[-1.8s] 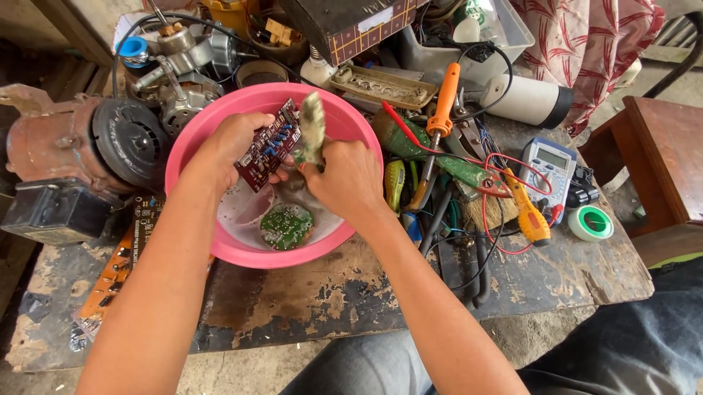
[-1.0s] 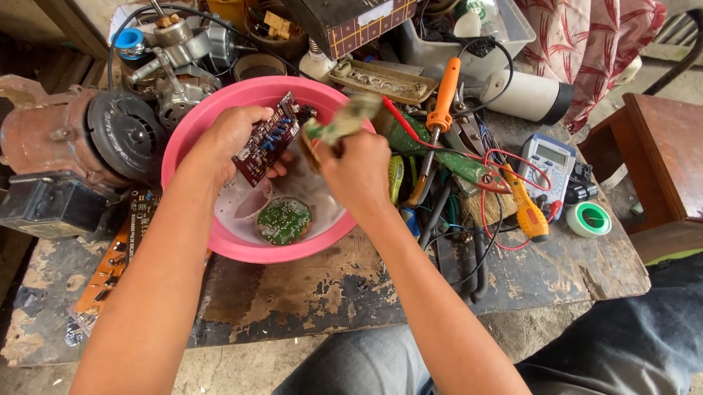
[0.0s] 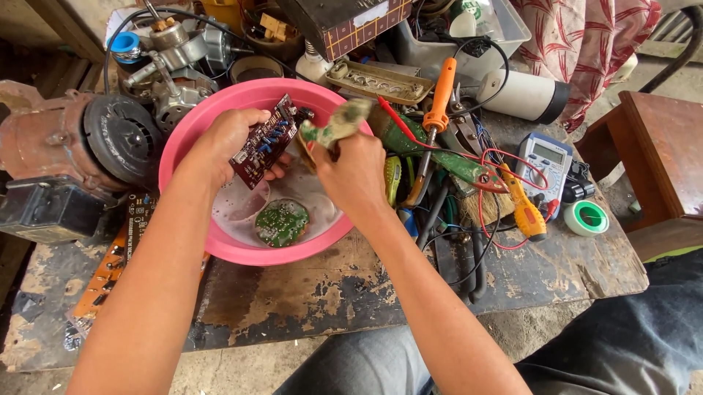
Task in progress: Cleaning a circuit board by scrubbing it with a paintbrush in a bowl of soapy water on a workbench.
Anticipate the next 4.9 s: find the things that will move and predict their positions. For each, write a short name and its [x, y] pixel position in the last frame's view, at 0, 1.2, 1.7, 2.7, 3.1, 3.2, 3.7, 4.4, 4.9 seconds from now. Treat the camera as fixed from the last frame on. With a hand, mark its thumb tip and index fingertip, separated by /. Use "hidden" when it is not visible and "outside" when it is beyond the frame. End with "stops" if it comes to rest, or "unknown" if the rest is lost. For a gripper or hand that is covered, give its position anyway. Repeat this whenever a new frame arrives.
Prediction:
right hand: [311, 150]/[330, 164] [307, 153]/[329, 173] [312, 136]/[320, 129] [304, 148]/[330, 169] [317, 134]/[323, 120] [312, 135]/[319, 125] [313, 135]/[322, 123] [298, 139]/[309, 129] [306, 133]/[318, 134]

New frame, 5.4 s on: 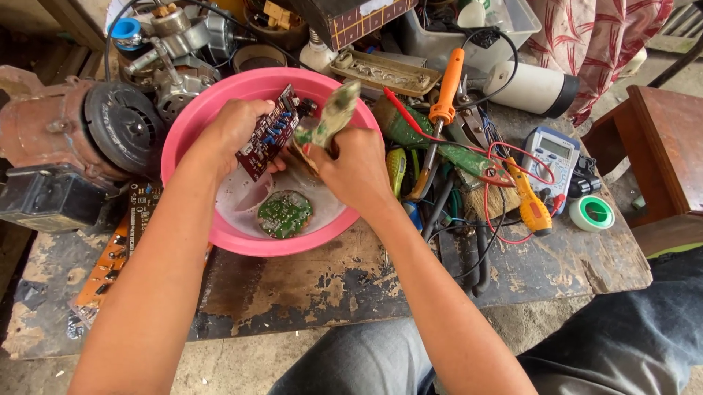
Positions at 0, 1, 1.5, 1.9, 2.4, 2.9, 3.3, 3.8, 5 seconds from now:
paintbrush with worn green wooden handle: [325, 126] [344, 122] [331, 126] [351, 120] [349, 120] [322, 130] [345, 119] stops
left hand: [277, 106]/[287, 138] [279, 110]/[289, 144] [272, 100]/[268, 123] [279, 109]/[293, 141] [283, 109]/[294, 145] [274, 99]/[286, 131] [280, 112]/[288, 141] [281, 114]/[286, 146] [285, 111]/[292, 142]
right hand: [307, 153]/[333, 171] [324, 129]/[338, 159] [305, 145]/[333, 169] [324, 118]/[328, 145] [327, 127]/[338, 159] [308, 157]/[336, 171] [323, 126]/[345, 167] [325, 126]/[344, 170] [324, 120]/[338, 160]

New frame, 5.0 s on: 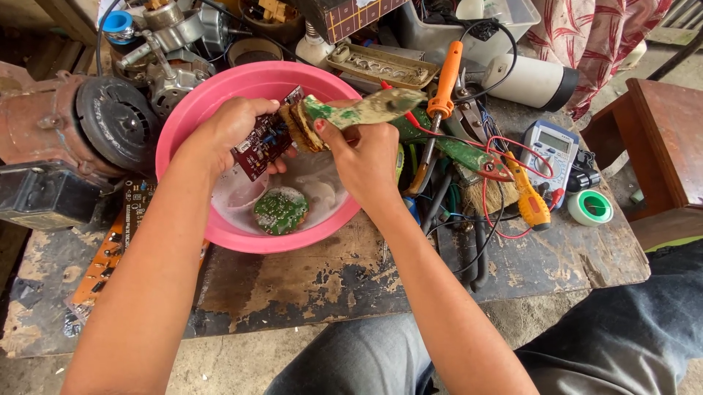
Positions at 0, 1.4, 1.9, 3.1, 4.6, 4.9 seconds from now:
maroon circuit board: [268, 136] [266, 121] [266, 135] [267, 133] [267, 133] [273, 141]
paintbrush with worn green wooden handle: [344, 113] [326, 125] [342, 112] [340, 120] [344, 129] [353, 119]
left hand: [281, 105]/[288, 137] [267, 91]/[276, 117] [278, 103]/[288, 135] [274, 103]/[281, 134] [280, 99]/[288, 131] [289, 112]/[298, 143]
right hand: [320, 114]/[335, 155] [304, 146]/[331, 165] [320, 114]/[335, 158] [316, 119]/[320, 112] [308, 121]/[323, 149] [333, 123]/[339, 142]

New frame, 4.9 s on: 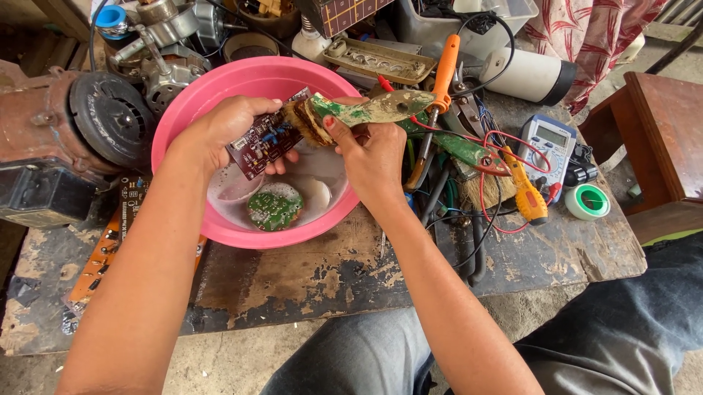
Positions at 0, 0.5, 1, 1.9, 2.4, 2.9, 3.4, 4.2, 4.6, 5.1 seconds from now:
maroon circuit board: [269, 136] [263, 126] [266, 128] [265, 137] [263, 136] [261, 135] [274, 135] [266, 117] [265, 134] [260, 139]
paintbrush with worn green wooden handle: [349, 113] [361, 97] [356, 95] [343, 107] [349, 110] [348, 113] [365, 102] [354, 86] [346, 96] [342, 100]
left hand: [285, 107]/[295, 138] [272, 97]/[281, 127] [271, 99]/[284, 127] [279, 99]/[288, 130] [278, 101]/[287, 132] [279, 97]/[287, 128] [289, 108]/[297, 139] [267, 84]/[285, 117] [276, 99]/[290, 129] [281, 95]/[291, 127]
right hand: [329, 117]/[336, 137] [336, 104]/[338, 106] [332, 98]/[344, 140] [324, 112]/[337, 148] [325, 116]/[342, 157] [316, 110]/[334, 154] [340, 104]/[346, 139] [333, 90]/[343, 120] [326, 96]/[337, 141] [318, 103]/[328, 141]

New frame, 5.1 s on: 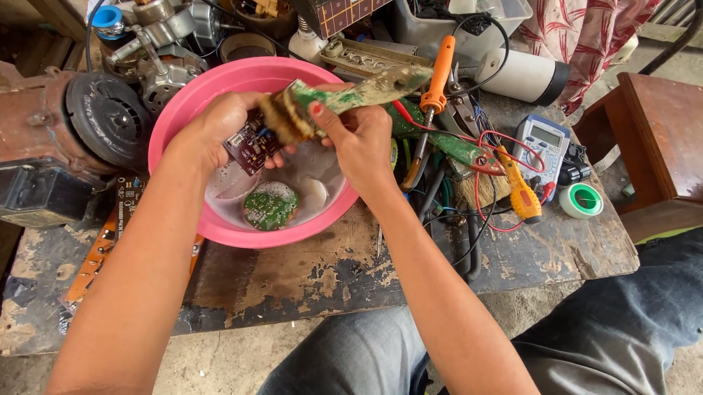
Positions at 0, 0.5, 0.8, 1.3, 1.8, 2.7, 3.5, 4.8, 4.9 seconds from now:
paintbrush with worn green wooden handle: [338, 101] [334, 108] [364, 95] [347, 101] [334, 110] [372, 97] [357, 102] [352, 106] [350, 109]
left hand: [277, 96]/[288, 127] [274, 92]/[286, 125] [282, 101]/[295, 131] [279, 97]/[294, 128] [280, 98]/[290, 127] [286, 103]/[300, 135] [282, 104]/[299, 136] [280, 97]/[296, 130] [277, 87]/[292, 123]
right hand: [314, 104]/[324, 141] [313, 114]/[321, 141] [341, 99]/[338, 117] [324, 102]/[325, 129] [322, 107]/[321, 106] [355, 102]/[351, 113] [335, 100]/[335, 101] [327, 107]/[330, 98] [333, 111]/[335, 103]

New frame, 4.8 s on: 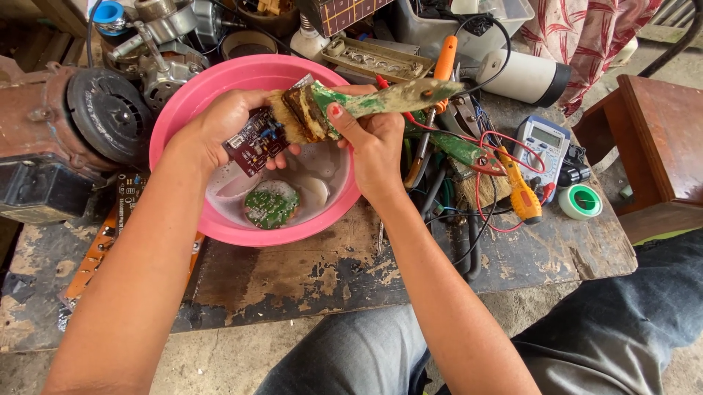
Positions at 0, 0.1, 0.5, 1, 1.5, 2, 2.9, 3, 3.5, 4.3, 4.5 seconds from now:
maroon circuit board: [263, 135] [259, 137] [266, 133] [268, 131] [256, 137] [254, 140] [261, 113] [247, 99] [98, 192] [130, 210] [130, 210]
paintbrush with worn green wooden handle: [354, 105] [352, 108] [362, 101] [374, 97] [348, 106] [345, 109] [372, 97] [369, 98] [364, 98] [366, 100] [370, 99]
left hand: [282, 95]/[297, 129] [279, 85]/[293, 121] [284, 96]/[298, 129] [287, 94]/[301, 129] [286, 93]/[292, 134] [274, 93]/[284, 135] [267, 81]/[288, 103] [253, 66]/[248, 95] [70, 170]/[124, 167] [221, 134]/[219, 136] [329, 196]/[304, 145]
right hand: [328, 105]/[332, 97] [335, 110]/[336, 102] [342, 100]/[340, 103] [359, 104]/[354, 109] [330, 116]/[332, 118] [324, 105]/[328, 111] [347, 90]/[357, 137] [343, 93]/[340, 87] [335, 92]/[361, 146] [339, 94]/[358, 148] [342, 91]/[358, 146]

